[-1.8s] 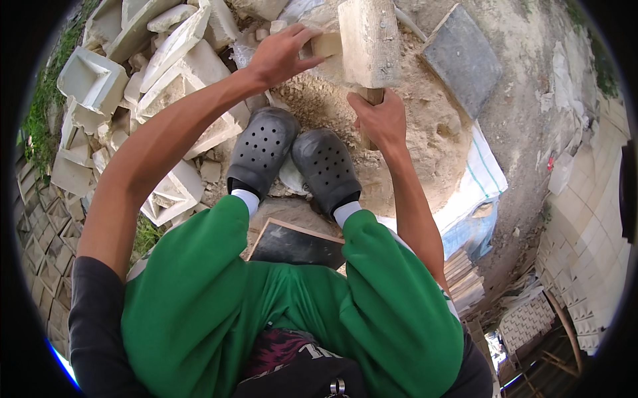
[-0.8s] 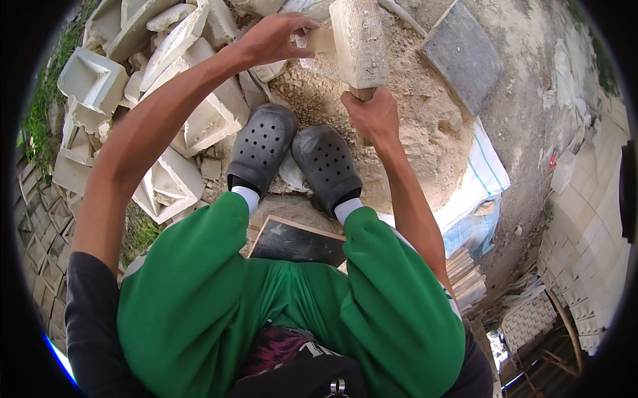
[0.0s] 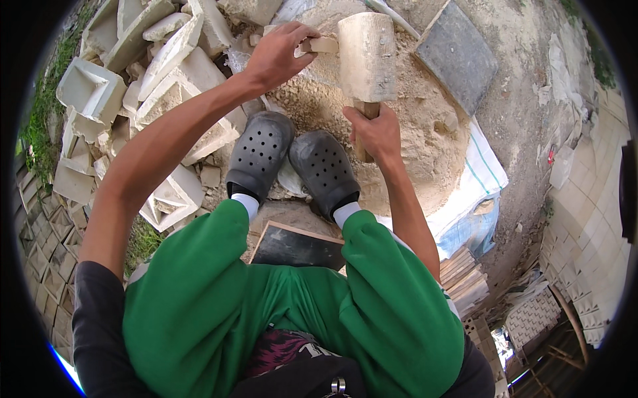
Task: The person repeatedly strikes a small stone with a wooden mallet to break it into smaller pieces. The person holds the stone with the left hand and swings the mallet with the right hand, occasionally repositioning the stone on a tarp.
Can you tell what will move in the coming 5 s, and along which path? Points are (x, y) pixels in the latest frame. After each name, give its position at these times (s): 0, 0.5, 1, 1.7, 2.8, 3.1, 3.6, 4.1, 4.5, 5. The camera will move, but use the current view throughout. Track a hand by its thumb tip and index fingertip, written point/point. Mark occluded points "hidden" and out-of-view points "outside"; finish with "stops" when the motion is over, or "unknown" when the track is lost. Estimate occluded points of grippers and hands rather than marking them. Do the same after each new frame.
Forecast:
wooden mallet: (367, 70) (364, 73) (353, 65) (384, 52) (385, 53) (340, 61) (347, 61) (351, 61) (351, 63) (343, 58)
small beige stone: (322, 46) (315, 52) (311, 46) (318, 48) (308, 53) (306, 53) (308, 53) (311, 51) (314, 55) (306, 48)
left hand: (315, 55)/(312, 38) (304, 64)/(304, 42) (316, 58)/(311, 39) (309, 61)/(308, 41) (307, 67)/(297, 49) (303, 67)/(293, 50) (306, 67)/(293, 52) (310, 66)/(297, 48) (310, 68)/(304, 47) (301, 64)/(298, 44)
right hand: (347, 110)/(355, 114) (346, 112)/(354, 116) (343, 104)/(354, 97) (349, 92)/(360, 90) (352, 92)/(361, 96) (332, 103)/(351, 97) (338, 100)/(349, 92) (327, 116)/(335, 107) (329, 111)/(334, 118) (325, 96)/(328, 103)

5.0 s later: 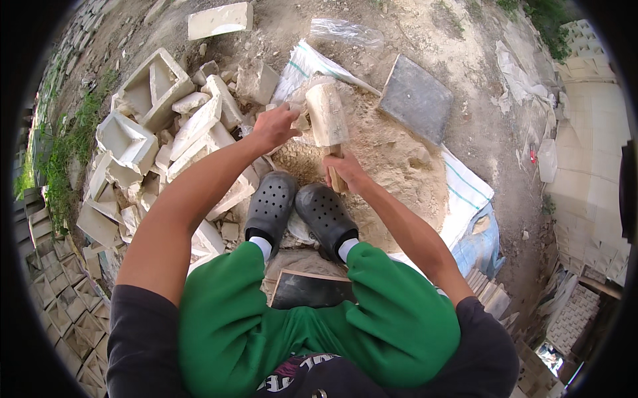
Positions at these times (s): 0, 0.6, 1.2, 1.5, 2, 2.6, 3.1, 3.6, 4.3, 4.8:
wooden mallet: (328, 124) (345, 130) (333, 139) (353, 130) (350, 128) (350, 130) (339, 129) (352, 122) (341, 130) (348, 128)
small beige stone: (300, 121) (302, 122) (304, 126) (306, 129) (319, 118) (307, 123) (308, 119) (302, 122) stops
left hand: (299, 134)/(294, 119) (300, 133)/(295, 116) (312, 137)/(302, 116) (313, 137)/(310, 115) (319, 127)/(317, 107) (311, 133)/(310, 110) (313, 134)/(311, 109) (303, 135)/(303, 108) (301, 134)/(302, 114) (300, 134)/(302, 115)
right hand: (320, 156)/(323, 162) (330, 164)/(334, 172) (325, 173)/(330, 178) (338, 164)/(344, 170) stops

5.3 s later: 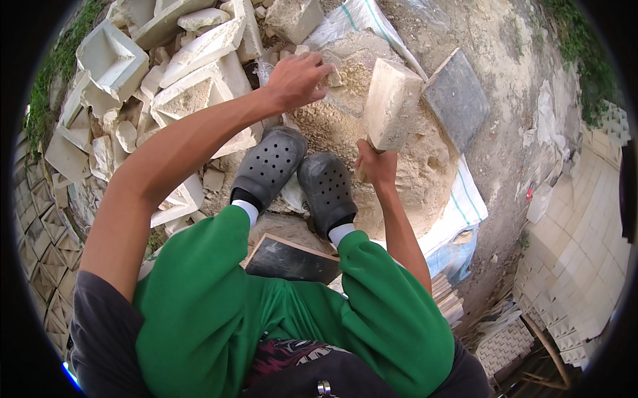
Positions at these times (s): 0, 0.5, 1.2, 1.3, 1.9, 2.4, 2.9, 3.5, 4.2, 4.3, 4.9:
wooden mallet: (390, 111) (398, 105) (368, 100) (371, 103) (372, 104) (375, 102) (384, 104) (396, 103) (393, 103) (394, 103) (399, 109)
small beige stone: (332, 77) (330, 77) (329, 77) (329, 78) (329, 78) (327, 80) (333, 78) (332, 68) (328, 79) (329, 76) (348, 63)
left hand: (324, 89)/(333, 67) (322, 89)/(331, 67) (321, 87)/(330, 68) (321, 88)/(330, 69) (320, 84)/(332, 69) (313, 87)/(325, 73) (321, 85)/(334, 69) (321, 77)/(337, 61) (320, 88)/(338, 72) (319, 84)/(337, 69) (338, 68)/(358, 57)
right hand: (359, 141)/(361, 144) (363, 135)/(364, 140) (351, 138)/(357, 144) (352, 138)/(358, 142) (352, 137)/(358, 142) (356, 136)/(363, 139) (361, 135)/(365, 144) (373, 132)/(373, 140) (371, 132)/(370, 141) (372, 132)/(371, 140) (378, 137)/(375, 145)

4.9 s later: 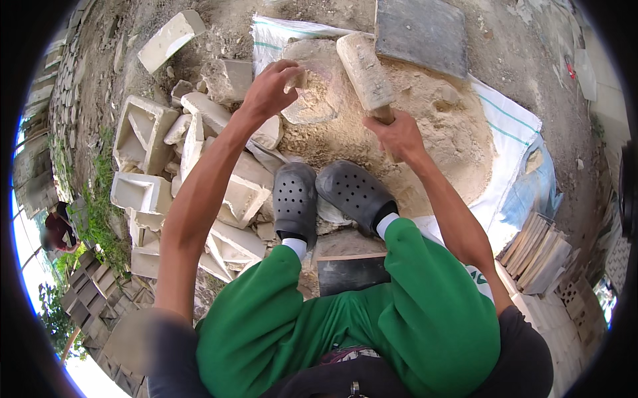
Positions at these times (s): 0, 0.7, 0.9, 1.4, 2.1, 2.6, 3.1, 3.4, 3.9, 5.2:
wooden mallet: (368, 82) (341, 91) (361, 85) (346, 83) (359, 67) (344, 85) (326, 93) (349, 76) (325, 83) (345, 79)
small beige stone: (297, 80) (309, 116) (306, 107) (312, 115) (296, 96) (297, 113) (299, 112) (299, 112) (299, 112) (280, 69)
left hand: (293, 90)/(301, 69) (311, 126)/(306, 107) (308, 119)/(301, 101) (315, 126)/(310, 107) (298, 106)/(293, 86) (301, 124)/(294, 103) (300, 124)/(293, 106) (300, 124)/(293, 107) (299, 124)/(293, 106) (284, 84)/(280, 64)
right hand: (365, 121)/(374, 128) (346, 131)/(358, 134) (351, 129)/(359, 133) (351, 126)/(363, 130) (349, 118)/(359, 121) (337, 132)/(347, 130) (334, 132)/(346, 124) (344, 123)/(358, 121) (343, 120)/(359, 116) (357, 119)/(368, 123)

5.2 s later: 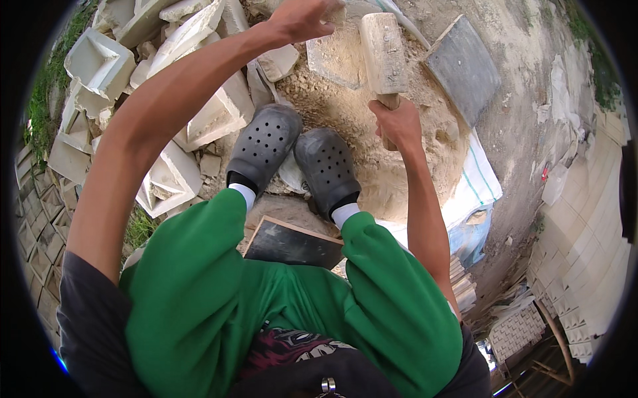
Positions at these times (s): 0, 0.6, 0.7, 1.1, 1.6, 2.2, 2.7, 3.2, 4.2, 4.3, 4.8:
wooden mallet: (385, 64) (404, 69) (411, 72) (408, 71) (403, 70) (409, 72) (425, 76) (424, 80) (418, 79) (419, 80) (415, 77)
small beige stone: (335, 14) (344, 35) (327, 29) (329, 37) (330, 40) (337, 17) (338, 19) (363, 30) (330, 33) (321, 32) (365, 80)
left hand: (328, 29)/(338, 10) (332, 43)/(353, 28) (316, 37)/(338, 22) (318, 43)/(337, 30) (320, 46)/(343, 31) (326, 27)/(351, 17) (331, 31)/(353, 17) (351, 39)/(372, 29) (317, 37)/(341, 28) (310, 39)/(335, 28) (353, 83)/(369, 75)
right hand: (371, 103)/(377, 112) (379, 103)/(382, 109) (383, 104)/(386, 111) (381, 102)/(384, 108) (377, 104)/(379, 109) (383, 107)/(383, 112) (397, 107)/(396, 111) (395, 110)/(394, 114) (392, 112)/(390, 116) stops

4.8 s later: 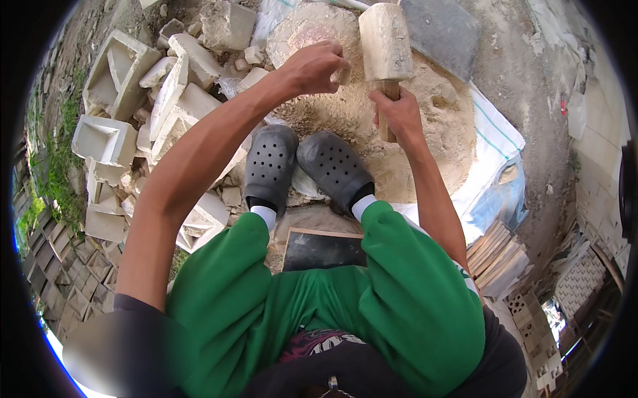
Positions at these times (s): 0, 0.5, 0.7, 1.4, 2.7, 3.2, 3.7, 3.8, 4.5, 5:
wooden mallet: (386, 54) (385, 59) (389, 58) (400, 59) (357, 60) (375, 46) (370, 44) (342, 57) (359, 26) (348, 42)
small beige stone: (341, 75) (325, 66) (280, 49) (302, 48) (310, 45) (305, 51) (306, 51) (304, 51) stops
left hand: (331, 82)/(344, 69) (317, 76)/(329, 62) (278, 56)/(289, 37) (302, 61)/(314, 50) (308, 58)/(304, 36) (304, 66)/(298, 52) (305, 65)/(299, 50) (304, 66)/(299, 50) (302, 66)/(298, 49) (299, 67)/(298, 50)
right hand: (373, 94)/(376, 98) (370, 98)/(374, 103) (373, 98)/(378, 102) (383, 98)/(386, 102) (346, 102)/(357, 104) (339, 93)/(346, 88) (339, 91)/(345, 89) (336, 96)/(344, 94) (336, 77)/(346, 76) (338, 87)/(349, 87)

